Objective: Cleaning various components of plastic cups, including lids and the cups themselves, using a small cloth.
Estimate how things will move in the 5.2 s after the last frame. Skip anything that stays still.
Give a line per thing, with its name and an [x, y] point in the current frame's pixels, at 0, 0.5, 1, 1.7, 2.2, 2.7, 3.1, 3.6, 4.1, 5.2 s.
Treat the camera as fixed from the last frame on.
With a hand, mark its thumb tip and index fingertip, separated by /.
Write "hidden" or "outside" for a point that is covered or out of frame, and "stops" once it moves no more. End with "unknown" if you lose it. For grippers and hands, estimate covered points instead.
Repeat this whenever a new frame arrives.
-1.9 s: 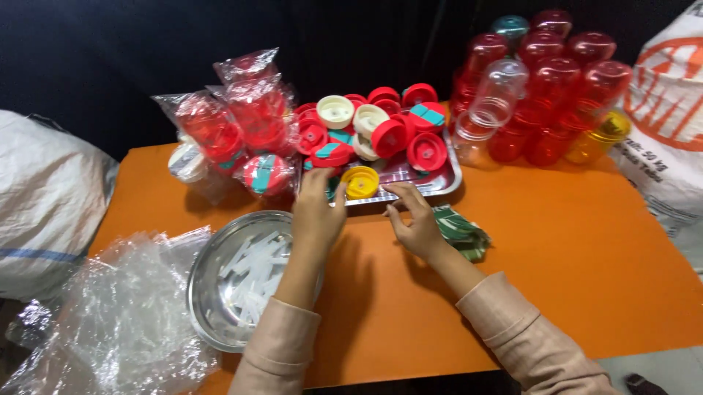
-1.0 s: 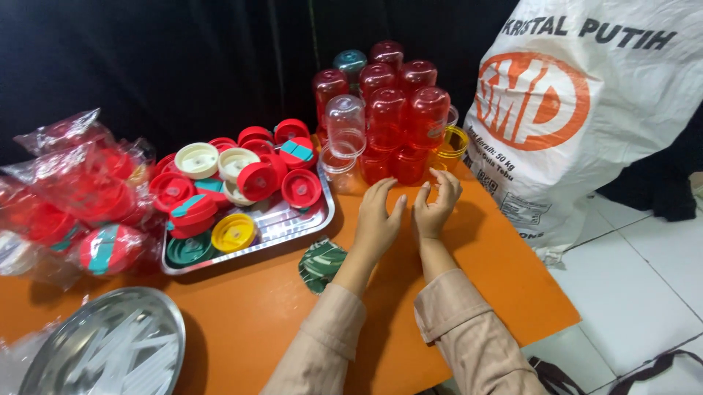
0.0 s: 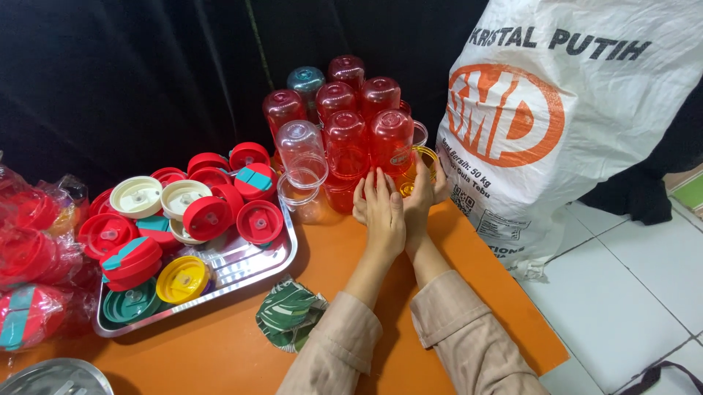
red translucent plastic cup: [392, 143] [397, 147] [396, 187] [315, 270] [244, 346] [214, 329] [216, 327] [208, 329] [203, 328] [196, 345]
green leaf-patterned cloth: [289, 314] [289, 314] [289, 314] [289, 314] [266, 321] [264, 327] [180, 382] [177, 378] [180, 376] [195, 370]
left hand: [397, 192]/[380, 168] [402, 197]/[379, 170] [403, 227]/[372, 190] [273, 296]/[296, 272] [226, 330]/[256, 317] [181, 307]/[234, 291] [194, 306]/[251, 295] [186, 309]/[243, 293] [178, 314]/[241, 292] [169, 322]/[216, 299]
right hand: [383, 177]/[414, 153] [385, 179]/[415, 156] [371, 191]/[417, 175] [341, 266]/[347, 270] [282, 351]/[264, 342] [282, 327]/[268, 318] outside/[175, 377] outside/[167, 383] outside/[170, 370] [195, 392]/[179, 345]

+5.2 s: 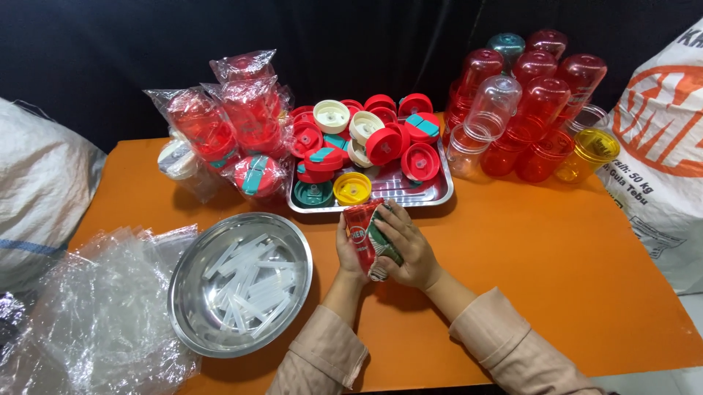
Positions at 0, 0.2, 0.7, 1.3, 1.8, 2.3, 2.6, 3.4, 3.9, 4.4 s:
green leaf-patterned cloth: [383, 242] [371, 248] [382, 247] [373, 253] [380, 252] [386, 246] [365, 261] [374, 257] stops
left hand: [342, 213]/[377, 209] [345, 214]/[389, 209] [337, 217]/[381, 208] [327, 219]/[367, 209] [338, 222]/[367, 214] stops
right hand: [373, 261]/[369, 224] [361, 270]/[358, 243] [373, 274]/[370, 234] [363, 276]/[358, 244] [373, 271]/[366, 237] [378, 268]/[370, 233] [359, 281]/[351, 261] [372, 277]/[362, 249] stops

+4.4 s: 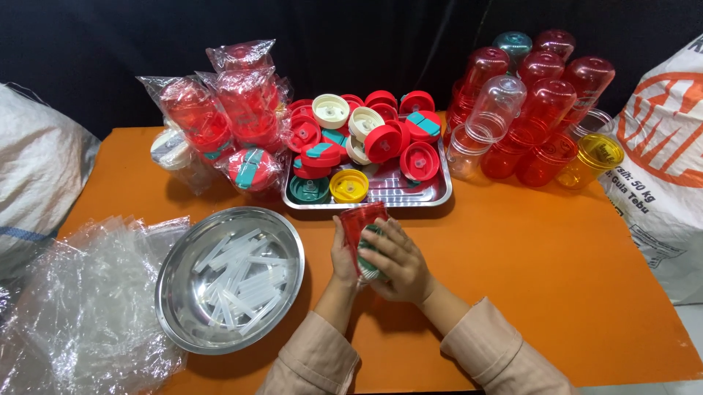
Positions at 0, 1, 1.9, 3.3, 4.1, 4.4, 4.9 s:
green leaf-patterned cloth: [370, 255] [370, 254] [395, 237] [373, 239] [379, 234] stops
right hand: [363, 277]/[357, 250] [361, 275]/[356, 251] [387, 254]/[388, 219] [368, 260]/[358, 238] [361, 265]/[349, 246] [371, 256]/[364, 236] [372, 260]/[362, 244]

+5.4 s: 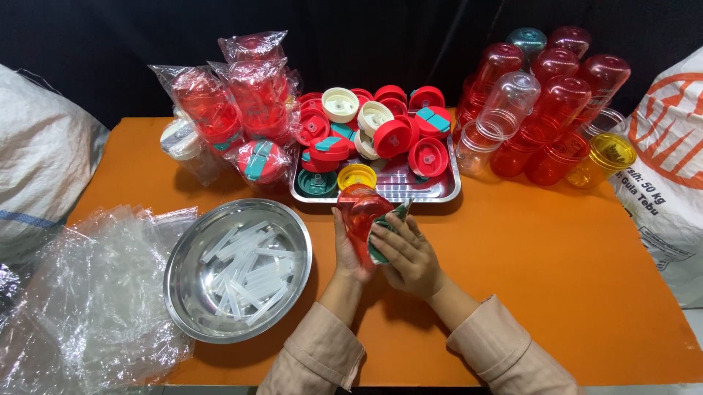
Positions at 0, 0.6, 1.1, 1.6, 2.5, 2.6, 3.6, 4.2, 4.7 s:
red translucent plastic cup: [366, 223] [372, 223] [382, 218] [371, 218] [387, 224] stops
green leaf-patterned cloth: [387, 233] [394, 230] [394, 235] [395, 243] [389, 241] [391, 238] [396, 244] stops
left hand: [333, 204]/[372, 202] [342, 203]/[376, 201] [361, 199]/[388, 209] [353, 212]/[377, 204] [370, 208]/[394, 210] [366, 208]/[394, 210] [379, 216]/[382, 205] [369, 214]/[379, 207] [371, 213]/[387, 212]
right hand: [380, 254]/[367, 237] [383, 254]/[376, 234] [375, 265]/[361, 248] [382, 264]/[386, 237] [378, 263]/[370, 235] [382, 260]/[373, 232] [386, 255]/[383, 229] [382, 258]/[376, 232] [386, 262]/[379, 235]

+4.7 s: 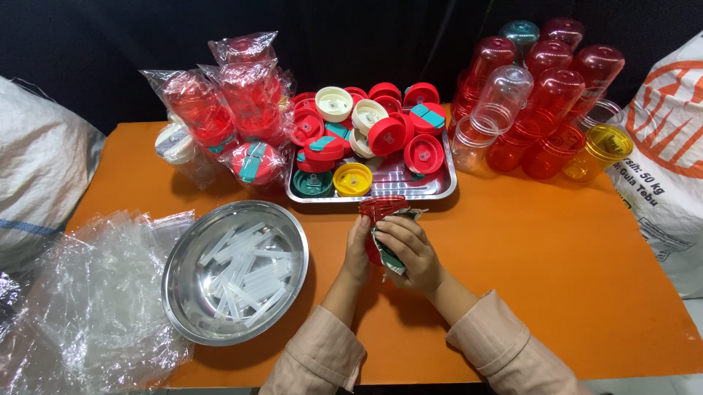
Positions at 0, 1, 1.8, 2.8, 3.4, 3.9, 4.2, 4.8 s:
red translucent plastic cup: [381, 226] [375, 229] [374, 232] [345, 224] [371, 234] [374, 235] stops
green leaf-patterned cloth: [392, 242] [392, 233] [382, 240] [367, 245] [394, 234] [399, 234] [384, 245] [391, 239]
left hand: [366, 213]/[382, 211] [356, 211]/[385, 212] [355, 215]/[386, 205] [313, 213]/[349, 198] [341, 214]/[369, 198] [347, 219]/[366, 203] [362, 220]/[369, 204] [353, 221]/[369, 205]
right hand: [381, 261]/[373, 234] [385, 255]/[377, 227] [377, 260]/[366, 239] [372, 288]/[350, 251] [392, 247]/[387, 215] [393, 247]/[388, 217] [376, 256]/[373, 234] [384, 249]/[380, 227]

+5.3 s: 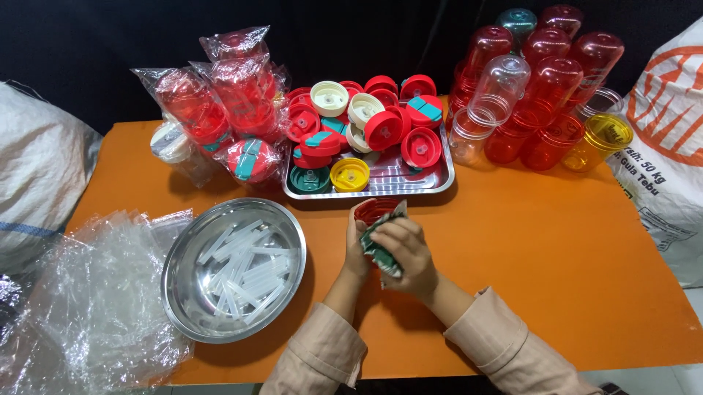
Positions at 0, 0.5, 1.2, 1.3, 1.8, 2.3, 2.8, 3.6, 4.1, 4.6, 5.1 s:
green leaf-patterned cloth: [382, 242] [389, 237] [399, 232] [401, 230] [397, 231] [396, 231] [384, 237] [388, 232] [408, 222] [398, 223] [396, 226]
left hand: [356, 219]/[374, 204] [346, 219]/[372, 203] [367, 220]/[362, 192] [360, 217]/[367, 191] [354, 215]/[375, 194] [361, 216]/[368, 204] [357, 210]/[369, 194] [359, 212]/[360, 193] [356, 212]/[377, 198] [362, 213]/[372, 197] [360, 213]/[371, 200]
right hand: [378, 256]/[374, 233] [385, 252]/[380, 230] [394, 245]/[394, 218] [396, 238]/[394, 215] [394, 237]/[390, 217] [391, 239]/[388, 221] [377, 243]/[376, 226] [388, 237]/[382, 222] [409, 220]/[404, 205] [394, 224]/[392, 212] [389, 231]/[387, 219]

